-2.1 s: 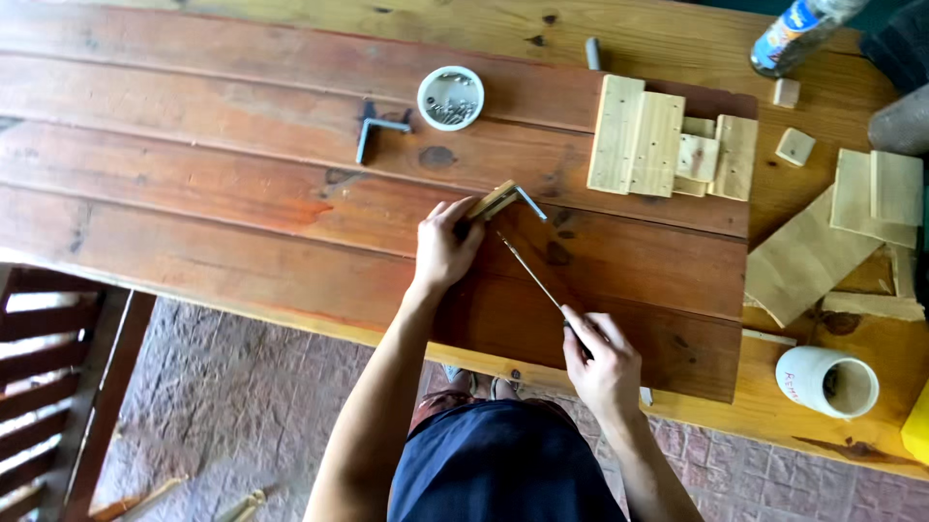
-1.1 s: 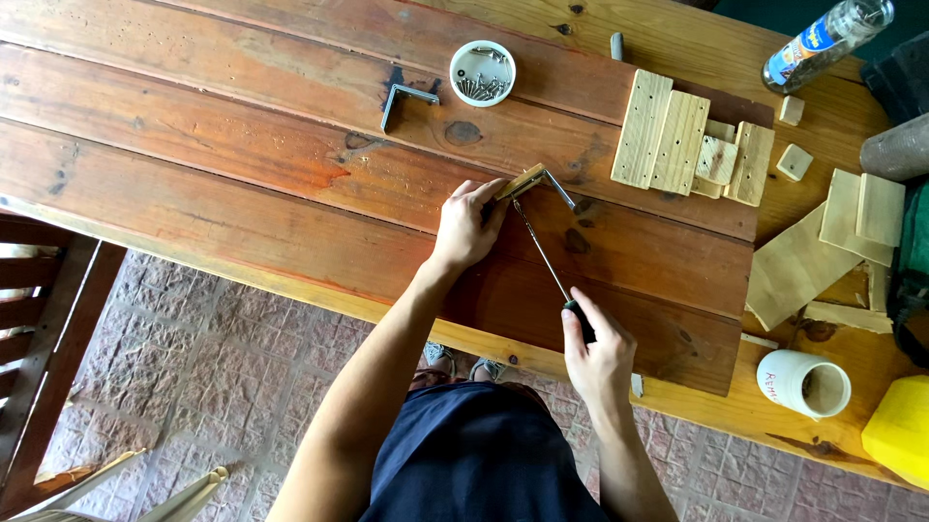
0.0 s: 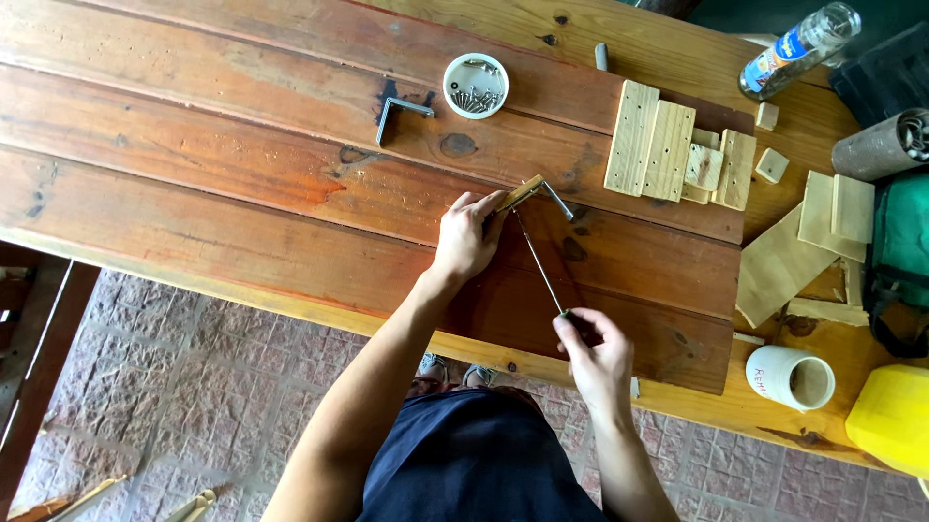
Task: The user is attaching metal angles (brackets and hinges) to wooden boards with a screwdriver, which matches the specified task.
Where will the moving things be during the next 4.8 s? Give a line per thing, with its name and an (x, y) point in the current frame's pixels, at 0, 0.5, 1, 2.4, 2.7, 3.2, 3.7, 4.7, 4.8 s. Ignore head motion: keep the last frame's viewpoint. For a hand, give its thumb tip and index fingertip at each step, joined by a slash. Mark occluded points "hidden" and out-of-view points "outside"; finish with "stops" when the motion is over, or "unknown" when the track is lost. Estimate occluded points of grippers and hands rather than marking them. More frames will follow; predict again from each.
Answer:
right hand: (558, 321)/(565, 314) (565, 321)/(577, 315) (570, 316)/(577, 307) (567, 319)/(579, 298) (558, 319)/(562, 298) (568, 321)/(578, 308) (558, 323)/(574, 306) (573, 308)/(554, 300) (559, 313)/(563, 296)

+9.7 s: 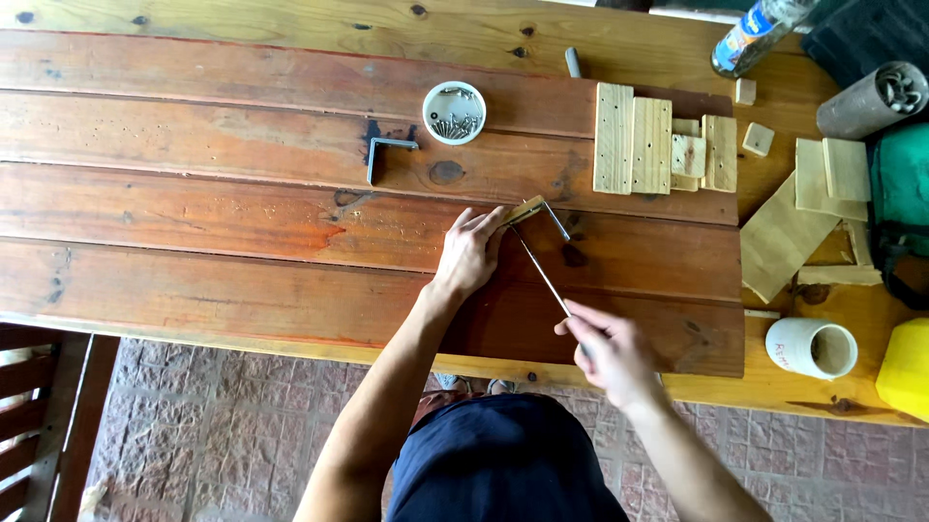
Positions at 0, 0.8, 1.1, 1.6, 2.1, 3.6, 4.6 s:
screwdriver with black and green handle: (565, 307) (560, 303) (555, 298) (560, 303) (562, 304) (698, 304) (705, 294)
short wooden block with metal angle bracket: (518, 213) (517, 211) (517, 212) (518, 211) (518, 213) (557, 226) (535, 218)
left hand: (502, 226)/(507, 204) (501, 228)/(507, 207) (501, 228)/(506, 207) (503, 228)/(509, 205) (502, 229)/(510, 207) (539, 240)/(545, 218) (524, 237)/(523, 219)
right hand: (576, 316)/(569, 294) (573, 316)/(561, 303) (555, 323)/(558, 297) (568, 314)/(566, 294) (578, 303)/(556, 298) (690, 317)/(699, 309) (626, 218)/(618, 187)

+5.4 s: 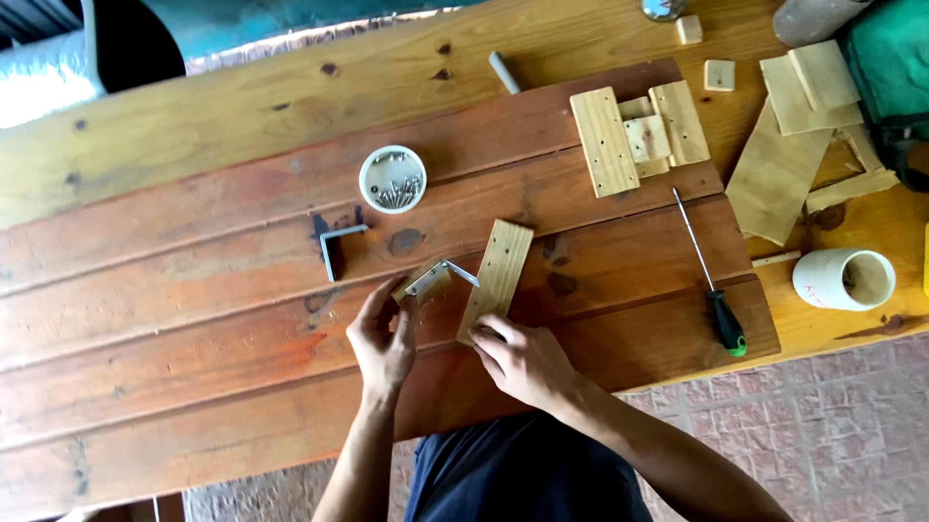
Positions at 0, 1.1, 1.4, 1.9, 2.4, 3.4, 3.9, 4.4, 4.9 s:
short wooden block with metal angle bracket: (421, 281) (405, 365) (422, 361) (436, 352) (439, 345) (434, 346) (429, 344) (389, 356) (380, 354)
long wooden board with drilled holes: (495, 281) (494, 329) (495, 326) (500, 320) (501, 319) (503, 318) (505, 315) (498, 310) (492, 311)
left hand: (408, 303)/(403, 280) (393, 368)/(383, 351) (422, 355)/(405, 335) (458, 366)/(425, 316) (457, 360)/(438, 322) (466, 353)/(443, 320) (464, 351)/(438, 315) (431, 358)/(399, 321) (421, 356)/(387, 319)
right hand: (485, 344)/(473, 339) (504, 357)/(490, 308) (486, 333)/(470, 322) (487, 319)/(478, 314) (487, 322)/(484, 320) (582, 289)/(579, 253) (561, 321)/(549, 276) (551, 317)/(540, 280) (543, 313)/(538, 280)

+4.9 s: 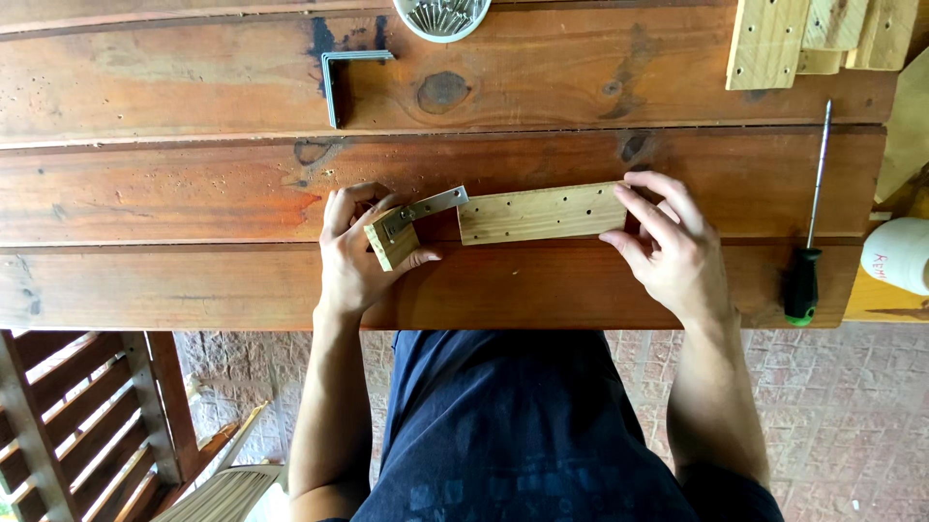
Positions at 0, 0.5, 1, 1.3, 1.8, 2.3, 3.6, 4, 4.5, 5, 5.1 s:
short wooden block with metal angle bracket: (392, 238) (433, 237) (443, 229) (443, 219) (444, 217) (445, 218) (455, 220) stops
small silver screw: hidden hidden hidden hidden hidden hidden hidden hidden (475, 168) (468, 197) (467, 197)
left hand: (443, 250)/(407, 195) (470, 257)/(441, 201) (473, 246)/(452, 192) (476, 238)/(453, 188) (476, 237)/(455, 187) (475, 233)/(456, 186) (477, 237)/(458, 184) (473, 228)/(453, 182) stops
right hand: (603, 228)/(614, 187) (598, 237)/(611, 192) (514, 246)/(498, 204) (518, 239)/(503, 205) (519, 235)/(510, 213) (519, 237)/(510, 217) (479, 77)/(468, 59) outside (486, 169)/(472, 162) (480, 201)/(473, 205) (475, 203)/(468, 205)

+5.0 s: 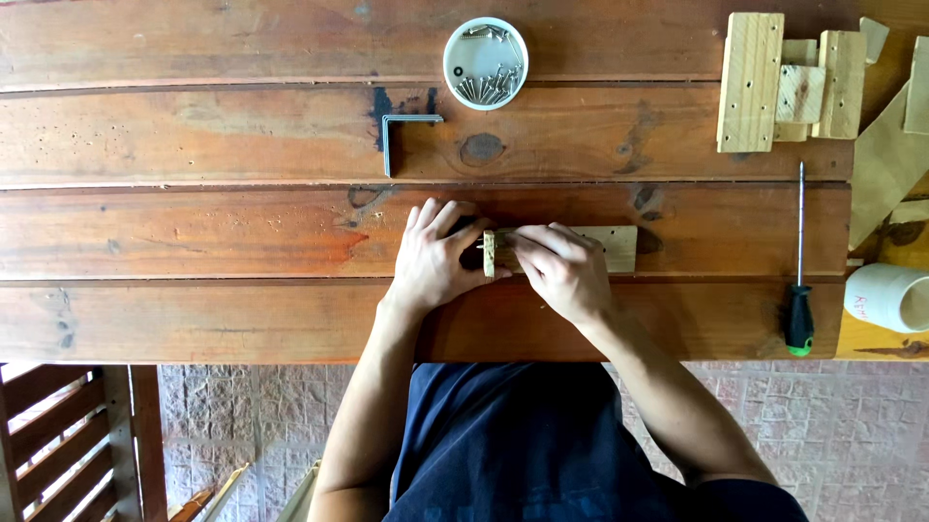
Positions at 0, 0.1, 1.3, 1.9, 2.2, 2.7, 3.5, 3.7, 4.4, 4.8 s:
screwdriver with black and green handle: (800, 268) (800, 268) (800, 268) (800, 268) (800, 268) (800, 268) (806, 277) (794, 280) (608, 312) (632, 234)
short wooden block with metal angle bracket: (489, 254) (490, 253) (488, 252) (497, 263) (527, 247) (546, 242) (638, 265) (627, 268) (533, 254) (530, 249)
long wooden board with drilled holes: (569, 249) (569, 249) (569, 249) (578, 251) (615, 226) (629, 199) (725, 220) (709, 216) (592, 172) (589, 167)
small silver screw: (509, 236) (509, 236) (509, 237) (522, 240) (551, 219) (575, 217) hidden hidden hidden hidden
left hand: (504, 268)/(489, 226) (502, 269)/(489, 225) (502, 270)/(490, 227) (519, 298)/(507, 219) (529, 312)/(526, 179) (562, 295)/(552, 190) (647, 305)/(652, 212) (637, 306)/(632, 220) (560, 287)/(522, 197) (551, 286)/(523, 194)
right hand: (517, 241)/(510, 244) (512, 243)/(506, 245) (511, 249)/(515, 234) (545, 268)/(550, 239) (570, 244)/(581, 220) (600, 216)/(588, 204) (804, 311)/(847, 304) (803, 311)/(833, 294) (629, 342)/(629, 328) (598, 256)/(628, 250)

